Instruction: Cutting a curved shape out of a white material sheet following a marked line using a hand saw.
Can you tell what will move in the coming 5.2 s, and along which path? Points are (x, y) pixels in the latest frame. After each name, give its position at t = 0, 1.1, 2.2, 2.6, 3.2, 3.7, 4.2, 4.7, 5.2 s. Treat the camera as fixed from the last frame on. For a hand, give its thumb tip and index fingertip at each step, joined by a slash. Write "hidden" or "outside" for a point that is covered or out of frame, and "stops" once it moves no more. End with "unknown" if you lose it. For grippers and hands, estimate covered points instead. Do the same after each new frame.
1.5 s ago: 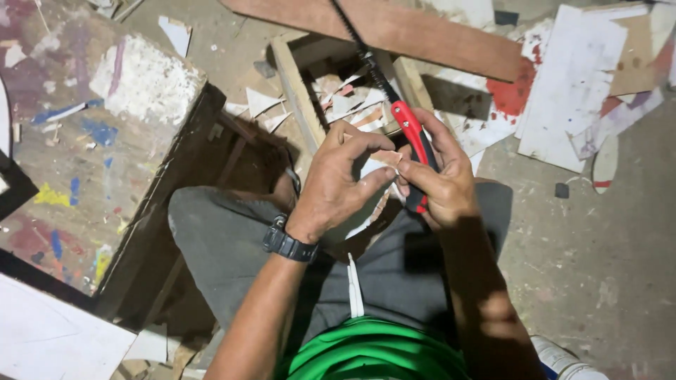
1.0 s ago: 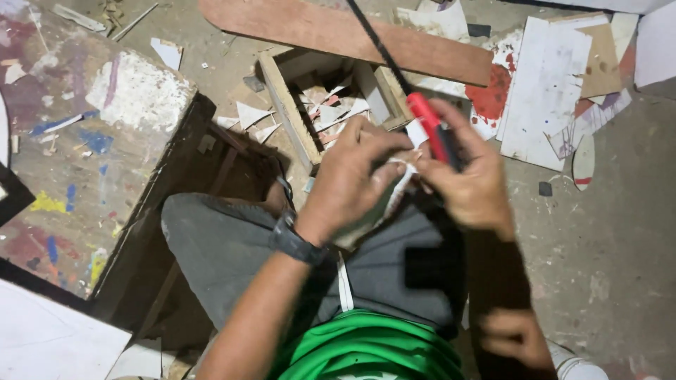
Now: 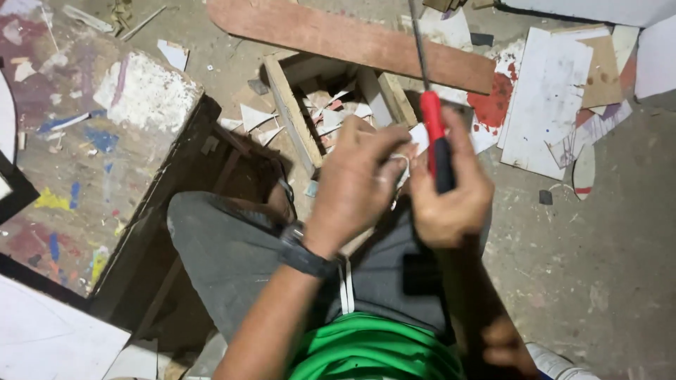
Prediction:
red and black hand saw: (430, 97) (416, 110) (342, 170) (336, 168) (358, 154) (343, 162) (334, 161) (342, 164) (339, 165)
curved white board piece with pencil lines: (393, 190) (376, 196) (284, 204) (300, 168) (288, 151) (313, 173) (321, 177) stops
left hand: (406, 162)/(408, 133) (393, 168)/(381, 143) (184, 140)/(243, 158) (155, 144)/(216, 99) (256, 100)/(263, 107) (298, 137)/(292, 141) (305, 142)/(297, 140) (308, 135)/(301, 153) (311, 139)/(299, 147)
right hand: (420, 161)/(449, 112) (409, 166)/(432, 120) (324, 228)/(332, 191) (330, 203)/(338, 201) (355, 185)/(369, 156) (351, 190)/(352, 160) (340, 183)/(341, 159) (346, 184)/(350, 164) (343, 185)/(345, 177)

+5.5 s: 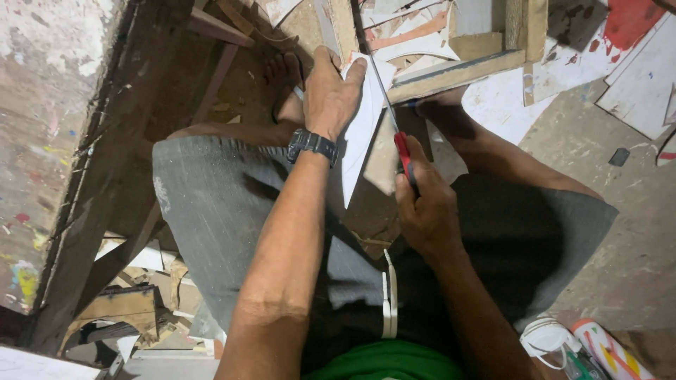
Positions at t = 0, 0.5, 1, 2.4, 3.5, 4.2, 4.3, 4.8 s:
red and black hand saw: (399, 137) (402, 136) (402, 137) (396, 145) (382, 106) (381, 107) (382, 108) (378, 93)
left hand: (360, 58)/(338, 67) (343, 52)/(340, 73) (359, 57)/(339, 68) (362, 67)/(342, 81) (362, 67)/(342, 80) (360, 72)/(342, 79) stops
right hand: (399, 177)/(404, 149) (405, 174)/(413, 135) (404, 176)/(414, 136) (395, 181)/(404, 143) (382, 145)/(390, 106) (383, 143)/(390, 100) (385, 147)/(390, 101) (372, 131)/(387, 90)

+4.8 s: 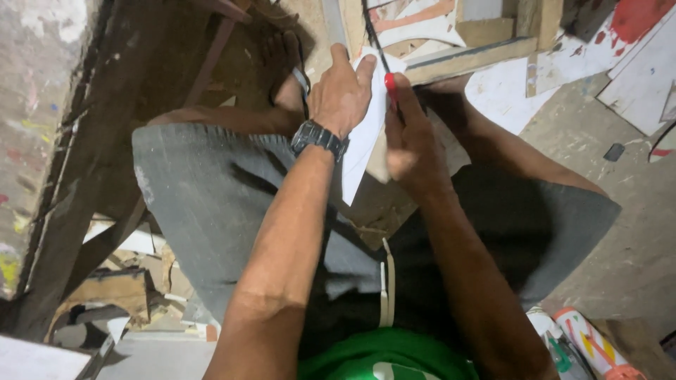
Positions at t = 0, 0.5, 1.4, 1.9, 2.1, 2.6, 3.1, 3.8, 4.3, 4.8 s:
red and black hand saw: (390, 79) (387, 86) (413, 115) (410, 144) (404, 140) (394, 103) (389, 83) (389, 85) (387, 84) (395, 114)
curved white board piece with pencil lines: (367, 118) (366, 122) (369, 123) (370, 125) (370, 124) (371, 126) (366, 109) stops
left hand: (369, 57)/(348, 63) (366, 62)/(348, 69) (367, 58)/(350, 65) (367, 58)/(349, 66) (368, 58)/(350, 66) (368, 59)/(351, 66) (363, 40)/(342, 52) (361, 40)/(345, 49) stops
right hand: (381, 119)/(400, 76) (385, 124)/(395, 82) (413, 157)/(423, 112) (411, 184)/(417, 139) (407, 178)/(413, 133) (388, 145)/(405, 108) (405, 152)/(402, 88) (388, 129)/(400, 79) (390, 131)/(398, 79) (396, 155)/(404, 109)

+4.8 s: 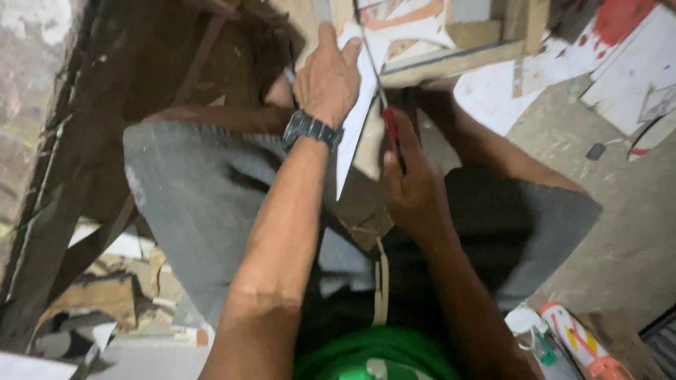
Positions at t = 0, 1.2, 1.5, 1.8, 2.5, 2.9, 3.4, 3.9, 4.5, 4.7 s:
red and black hand saw: (388, 113) (390, 118) (393, 119) (381, 85) (376, 70) (390, 114) (382, 98) (395, 135) (377, 76) (380, 95)
right hand: (389, 154)/(396, 109) (389, 163)/(398, 116) (395, 156)/(394, 114) (377, 129)/(393, 81) (370, 107)/(379, 66) (391, 162)/(397, 114) (384, 138)/(384, 95) (397, 179)/(403, 131) (367, 121)/(390, 72) (380, 137)/(386, 89)

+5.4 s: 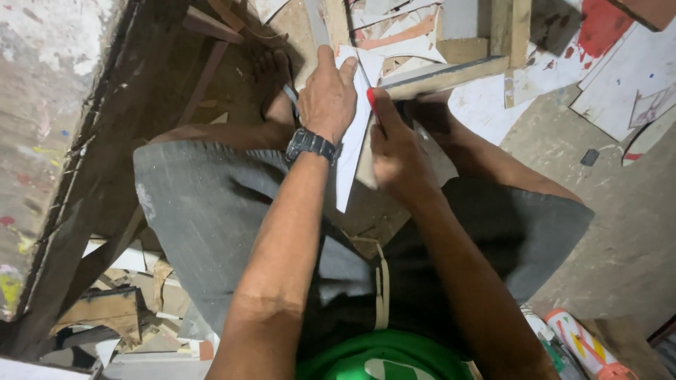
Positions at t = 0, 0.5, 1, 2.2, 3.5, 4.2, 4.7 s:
red and black hand saw: (372, 94) (398, 156) (369, 91) (379, 123) (369, 89) (378, 123) (372, 95)
right hand: (365, 134)/(378, 93) (401, 196)/(402, 153) (365, 132)/(376, 88) (385, 160)/(385, 117) (358, 121)/(372, 82) (382, 156)/(383, 111) (369, 139)/(379, 91)

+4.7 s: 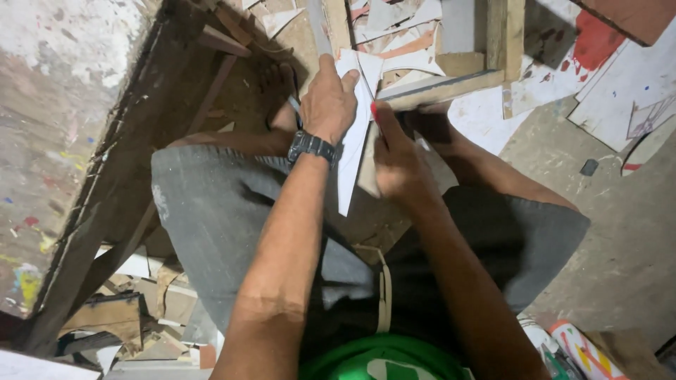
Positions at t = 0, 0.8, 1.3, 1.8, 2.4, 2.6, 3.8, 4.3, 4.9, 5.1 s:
red and black hand saw: (374, 107) (376, 121) (378, 132) (374, 111) (397, 164) (385, 139) (369, 102) (387, 150) (371, 98) (369, 94)
right hand: (371, 148)/(380, 103) (381, 155)/(380, 117) (381, 165)/(382, 127) (369, 149)/(375, 107) (399, 200)/(402, 156) (388, 173)/(388, 137) (363, 143)/(381, 97) (391, 182)/(394, 139) (371, 125)/(376, 93) (359, 128)/(372, 90)

